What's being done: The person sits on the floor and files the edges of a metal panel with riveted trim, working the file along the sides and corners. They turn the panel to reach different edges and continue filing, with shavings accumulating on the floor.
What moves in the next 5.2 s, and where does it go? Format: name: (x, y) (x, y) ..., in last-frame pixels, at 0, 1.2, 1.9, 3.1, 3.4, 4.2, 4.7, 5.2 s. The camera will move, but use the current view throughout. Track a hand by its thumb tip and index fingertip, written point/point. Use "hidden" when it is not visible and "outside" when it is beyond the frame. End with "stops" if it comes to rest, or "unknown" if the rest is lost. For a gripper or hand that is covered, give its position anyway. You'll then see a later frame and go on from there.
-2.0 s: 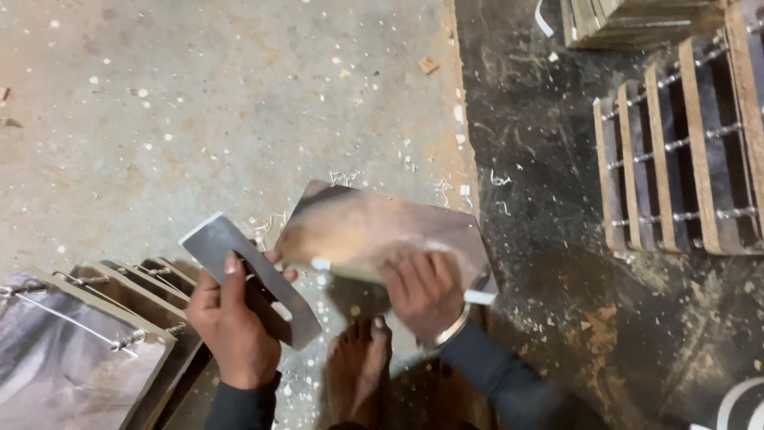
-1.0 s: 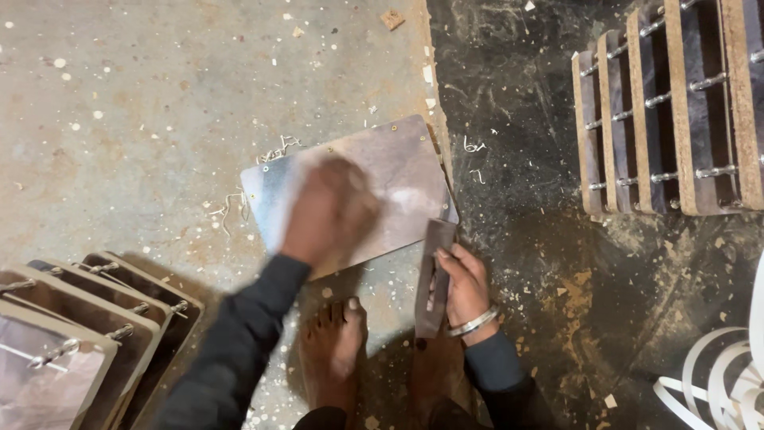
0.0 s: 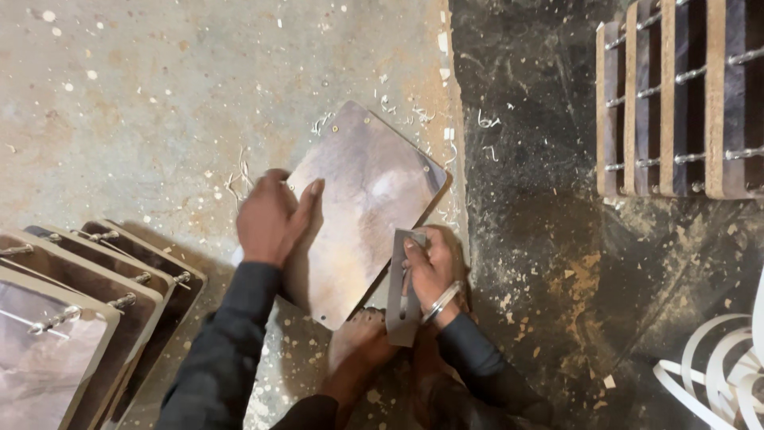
marble-patterned panel with metal rail: (352, 215) (332, 226) (329, 212) (311, 198) stops
flat slotted metal filing blade: (406, 287) (449, 292) (446, 274) (424, 283) (419, 284) (428, 251) (425, 237) (424, 239)
left hand: (316, 184)/(283, 181) (299, 159)/(283, 172) (314, 186)/(279, 168) (382, 293)/(368, 236) (375, 273)/(379, 237) (376, 273)/(382, 245) (369, 275)/(378, 256) (371, 275)/(375, 261)
right hand: (406, 237)/(409, 230) (439, 249)/(438, 233) (435, 232)/(436, 217) (409, 238)/(413, 228) (405, 240)/(413, 233) (410, 207)/(414, 200) (414, 193)/(420, 185) (419, 194)/(419, 183)

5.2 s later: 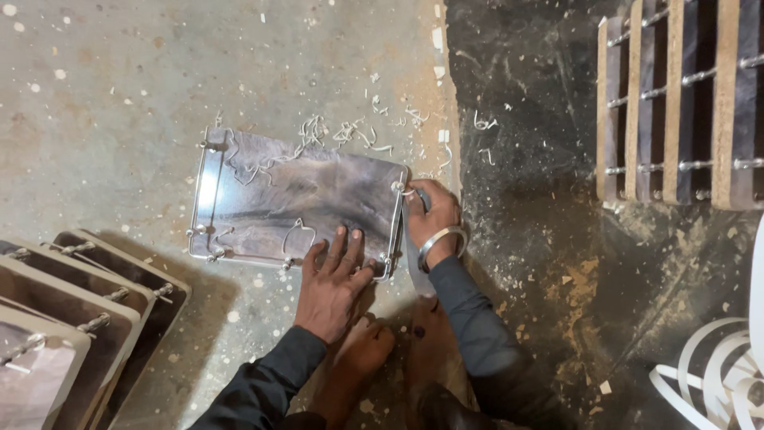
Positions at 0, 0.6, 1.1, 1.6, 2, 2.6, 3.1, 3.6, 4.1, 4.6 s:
marble-patterned panel with metal rail: (300, 203) (299, 204) (300, 202) (300, 203) (299, 203) (297, 200) (292, 193) (289, 191) (290, 200) (291, 198)
flat slotted metal filing blade: (418, 244) (413, 245) (408, 244) (407, 244) (421, 236) (426, 223) (414, 255) (418, 249) (437, 222) (432, 188)
left hand: (363, 282)/(367, 267) (361, 284)/(367, 268) (362, 281)/(367, 267) (362, 283)/(367, 270) (360, 283)/(366, 268) (360, 283)/(361, 268) (374, 279)/(362, 253) (373, 274)/(364, 268) (380, 275)/(369, 267) (381, 273)/(370, 265)
right hand: (413, 197)/(413, 185) (408, 198)/(410, 190) (409, 194)/(411, 190) (412, 196)/(413, 188) (413, 188)/(413, 180) (407, 180)/(403, 165) (410, 208)/(418, 190) (407, 200)/(414, 192) (406, 189)/(410, 177) (400, 184)/(400, 174)

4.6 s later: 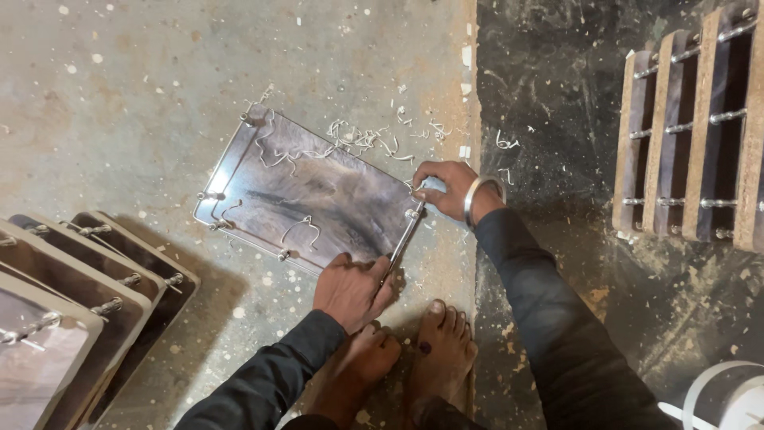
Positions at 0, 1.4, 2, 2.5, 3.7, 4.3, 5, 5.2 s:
flat slotted metal filing blade: (448, 203) (429, 252) (439, 287) (404, 214) (338, 214) (351, 181) (405, 225) (424, 236)
left hand: (390, 284)/(379, 274) (368, 287)/(363, 278) (370, 284)/(366, 277) (368, 287)/(369, 271) (370, 286)/(374, 271) (372, 286)/(373, 274) (369, 291)/(372, 278) (358, 302)/(359, 289)
right hand: (415, 197)/(417, 186) (403, 237)/(403, 228) (408, 249)/(411, 239) (372, 191)/(378, 178) (320, 216)/(307, 184) (337, 169)/(339, 148) (389, 201)/(396, 195) (408, 208)/(410, 205)

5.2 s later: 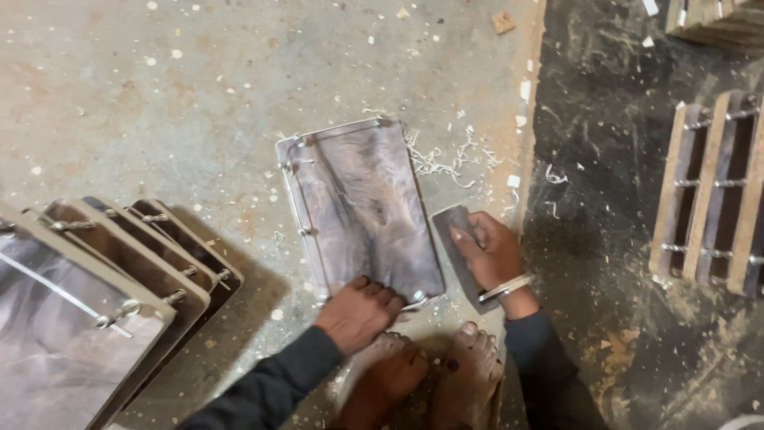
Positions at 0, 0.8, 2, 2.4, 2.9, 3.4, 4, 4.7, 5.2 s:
marble-patterned panel with metal rail: (361, 216) (366, 236) (370, 241) (367, 241) (327, 232) (332, 244) (326, 243) stops
flat slotted metal filing blade: (466, 259) (453, 310) (447, 275) (465, 241) (440, 307) (438, 322) (452, 288) stops
left hand: (392, 317)/(393, 304) (346, 297)/(333, 280) (423, 198)/(429, 167) (419, 200)/(429, 170) (422, 237)/(440, 219) (420, 258)/(416, 203) (423, 275)/(417, 222) (431, 283)/(414, 225) (430, 283)/(415, 224)
right hand: (452, 231)/(454, 228) (450, 273)/(455, 248) (445, 219)/(453, 208) (458, 195)/(460, 181) (437, 266)/(436, 255) (436, 280)/(442, 271) (441, 268)/(440, 255) (442, 261)/(441, 252) (446, 261)/(440, 252)

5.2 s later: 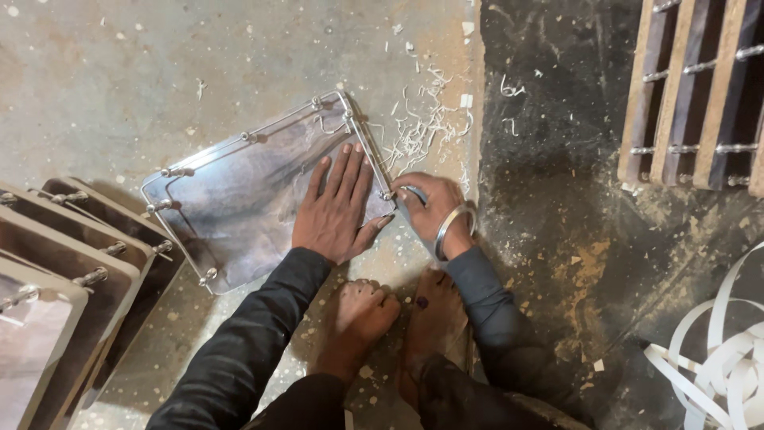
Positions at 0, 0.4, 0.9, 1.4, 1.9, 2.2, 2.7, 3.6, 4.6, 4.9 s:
flat slotted metal filing blade: (417, 221) (414, 226) (402, 249) (412, 238) (409, 233) (416, 231) (414, 208) (433, 230) (398, 173) (411, 188)
left hand: (388, 218)/(365, 159) (389, 218)/(366, 161) (383, 221)/(365, 162) (380, 225)/(364, 162) (384, 226)/(365, 160) (386, 231)/(366, 162) (395, 231)/(362, 155) (395, 237)/(357, 158) (384, 218)/(351, 153) (382, 215)/(347, 150)
right hand: (404, 194)/(397, 186) (404, 192)/(400, 184) (402, 197)/(396, 188) (404, 193)/(397, 185) (404, 193)/(397, 181) (408, 189)/(403, 180) (388, 168)/(386, 158) (404, 188)/(415, 178) (379, 157)/(385, 146) (386, 174)/(396, 165)

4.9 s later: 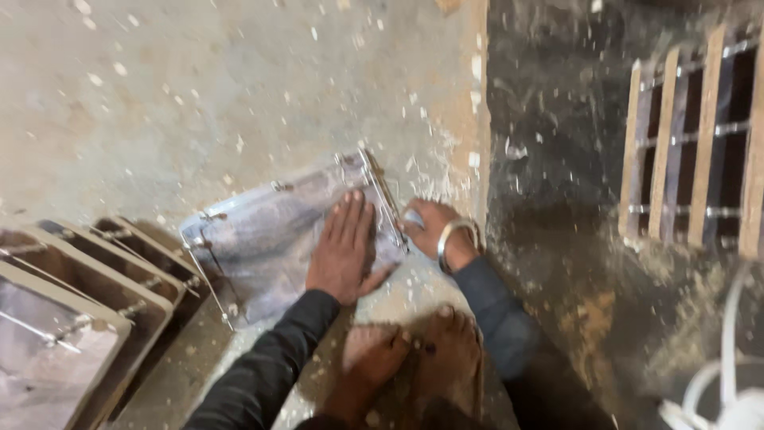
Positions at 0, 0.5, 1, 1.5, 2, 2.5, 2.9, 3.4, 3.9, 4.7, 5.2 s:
marble-patterned panel with metal rail: (294, 239) (291, 240) (293, 244) (316, 266) stops
flat slotted metal filing blade: (423, 236) (399, 205) (416, 240) (425, 273) (430, 248) (429, 255) (424, 259) (427, 257) (425, 256) (422, 245) (425, 240)
left hand: (394, 261)/(365, 201) (399, 268)/(366, 202) (392, 200)/(381, 201) (411, 252)/(409, 240) (412, 256)/(409, 247) (413, 256)/(406, 250) (415, 257)/(408, 250) (414, 259)/(407, 250) (412, 260)/(406, 248) (392, 277)/(408, 251) (395, 276)/(404, 249)
right hand: (399, 223)/(408, 214) (382, 184)/(386, 170) (403, 220)/(402, 202) (418, 250)/(417, 235) (414, 230)/(416, 218) (420, 232)/(419, 223) (424, 233)/(418, 222) (420, 236)/(418, 223) (419, 231)/(418, 223) (419, 224)/(418, 217) (416, 220)/(414, 214)

